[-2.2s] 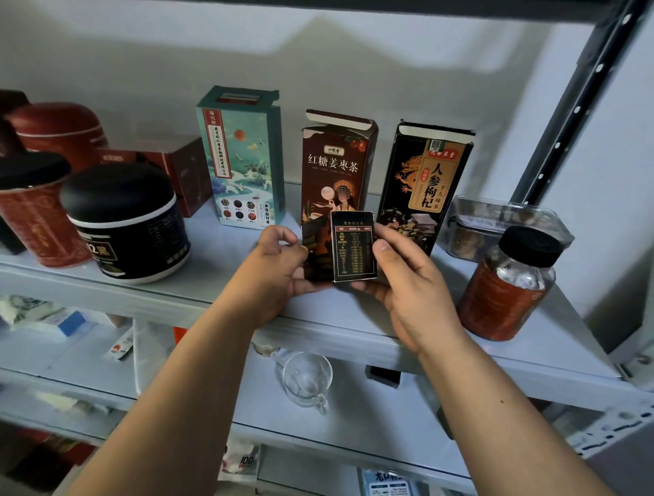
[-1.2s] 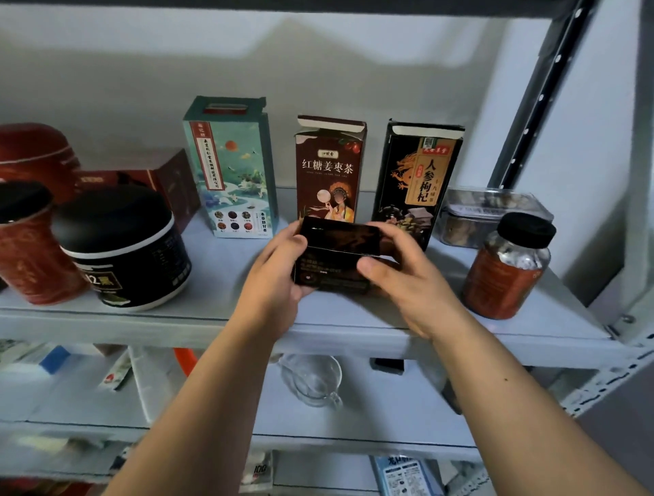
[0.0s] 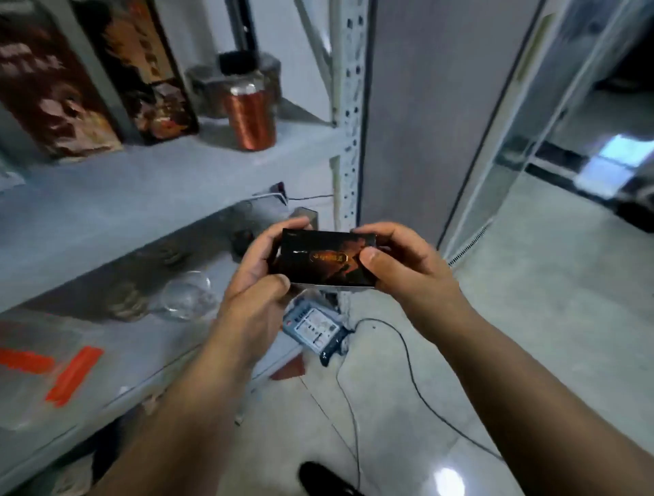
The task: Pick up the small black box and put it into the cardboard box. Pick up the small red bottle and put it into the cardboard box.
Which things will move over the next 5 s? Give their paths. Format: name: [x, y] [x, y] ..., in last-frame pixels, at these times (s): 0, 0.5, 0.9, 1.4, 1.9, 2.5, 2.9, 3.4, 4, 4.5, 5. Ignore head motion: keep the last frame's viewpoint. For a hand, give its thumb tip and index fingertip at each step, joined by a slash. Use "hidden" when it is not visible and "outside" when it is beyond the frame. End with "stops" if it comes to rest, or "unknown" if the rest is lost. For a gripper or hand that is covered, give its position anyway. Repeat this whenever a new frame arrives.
small black box: [325, 259] outside outside hidden hidden hidden hidden hidden hidden hidden hidden
left hand: [296, 288]/[309, 228] outside unknown
right hand: [362, 254]/[354, 236] outside unknown

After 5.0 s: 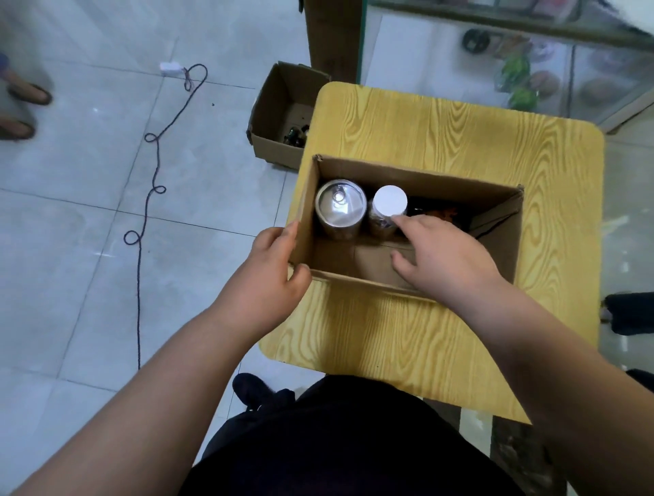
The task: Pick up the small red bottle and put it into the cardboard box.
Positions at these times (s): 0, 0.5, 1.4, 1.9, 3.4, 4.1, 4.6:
left hand: [303, 259]/[294, 213] [97, 371]/[67, 312] unknown
right hand: [392, 251]/[394, 211] [126, 360]/[82, 292] unknown

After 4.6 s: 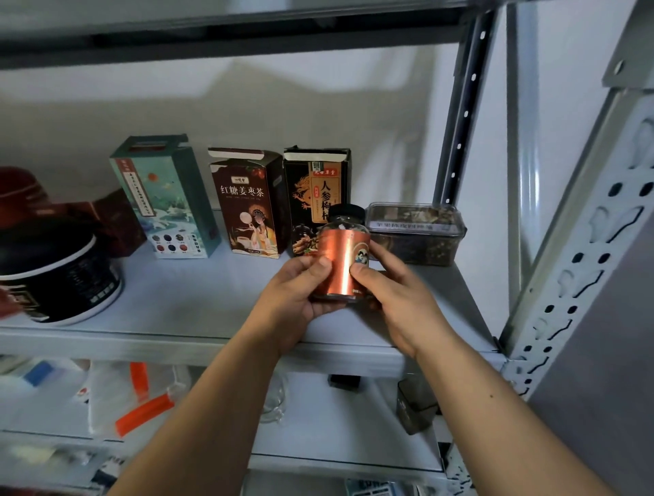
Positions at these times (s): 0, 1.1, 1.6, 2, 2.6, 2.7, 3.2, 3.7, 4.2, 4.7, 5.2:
small red bottle with black cap: [342, 256] [340, 259] [338, 261] [340, 263] [340, 262] [334, 261] [338, 267] [338, 272] [345, 268] [335, 277] [314, 287]
left hand: [329, 258]/[331, 261] [317, 263]/[330, 256] [318, 264]/[330, 256] [317, 259]/[333, 262] [324, 255]/[336, 258] [324, 255]/[335, 260] [327, 248]/[350, 265] [320, 257]/[353, 276] [365, 315]/[336, 239] [333, 307]/[344, 250] [322, 325]/[325, 286]
right hand: [348, 267]/[357, 237] [359, 274]/[359, 237] [350, 282]/[360, 237] [352, 264]/[362, 238] [352, 272]/[361, 239] [356, 271]/[359, 237] [346, 273]/[364, 229] [360, 261]/[363, 231] [358, 290]/[370, 234] [366, 238]/[354, 256] [342, 273]/[340, 267]

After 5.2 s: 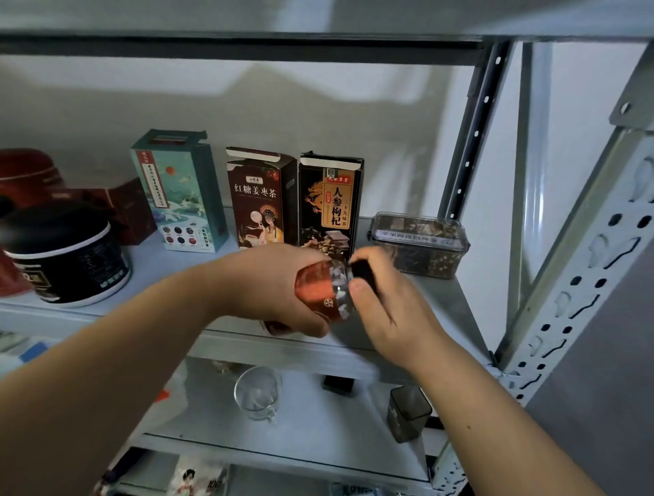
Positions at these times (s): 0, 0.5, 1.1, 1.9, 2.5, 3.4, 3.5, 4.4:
small red bottle with black cap: [322, 289] [324, 295] [329, 297] [313, 287] stops
left hand: [327, 327]/[332, 289] [323, 330]/[335, 284] [329, 314]/[345, 260] [320, 307]/[330, 241] [318, 312]/[323, 251] [320, 305]/[313, 261] [319, 305]/[313, 260] [310, 311]/[305, 250]
right hand: [350, 278]/[348, 272] [356, 269]/[350, 271] [362, 249]/[345, 285] [346, 272]/[340, 268] [340, 298]/[338, 262] [336, 322]/[325, 287] [334, 323]/[322, 290] [333, 313]/[326, 267]

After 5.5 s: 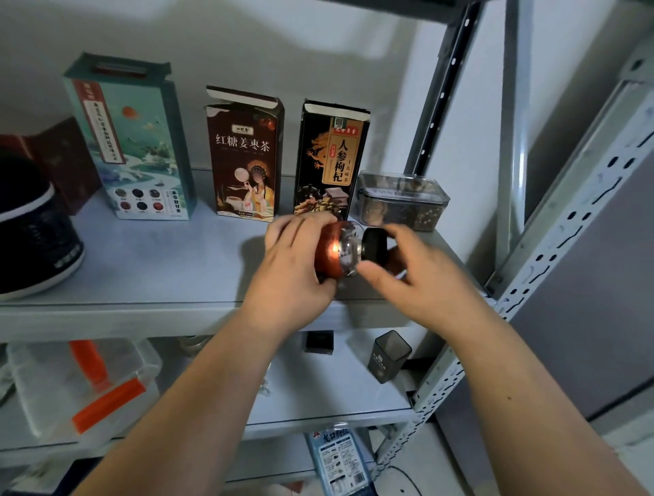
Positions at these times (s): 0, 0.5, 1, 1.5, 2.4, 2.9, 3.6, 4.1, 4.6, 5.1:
small red bottle with black cap: [337, 251] [336, 246] [330, 243] [314, 239] outside hidden hidden hidden hidden hidden
left hand: [328, 277]/[330, 214] [331, 278]/[330, 214] [331, 274]/[321, 211] [331, 265]/[305, 208] outside unknown
right hand: [356, 264]/[370, 236] [350, 248]/[364, 232] [342, 248]/[363, 214] [354, 271]/[359, 237] outside unknown

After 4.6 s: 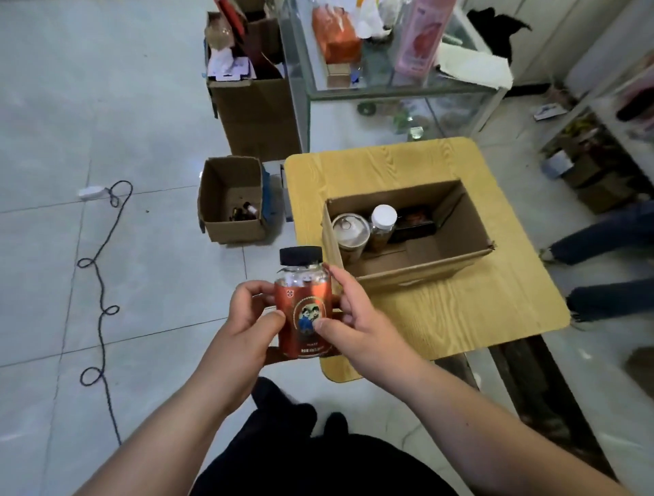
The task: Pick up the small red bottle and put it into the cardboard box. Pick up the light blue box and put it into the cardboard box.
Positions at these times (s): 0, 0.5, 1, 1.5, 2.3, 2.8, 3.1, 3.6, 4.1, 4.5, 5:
small red bottle with black cap: [305, 305] [382, 241] [393, 246] [365, 264] [383, 267] hidden hidden hidden hidden hidden hidden
left hand: [277, 309]/[278, 288] [349, 249]/[356, 236] [345, 266]/[332, 241] [344, 272]/[331, 250] [276, 360]/[236, 327] outside unknown
right hand: [310, 320]/[325, 264] [376, 257]/[395, 212] [388, 265]/[386, 226] [361, 262]/[357, 252] [301, 329]/[261, 295] outside unknown

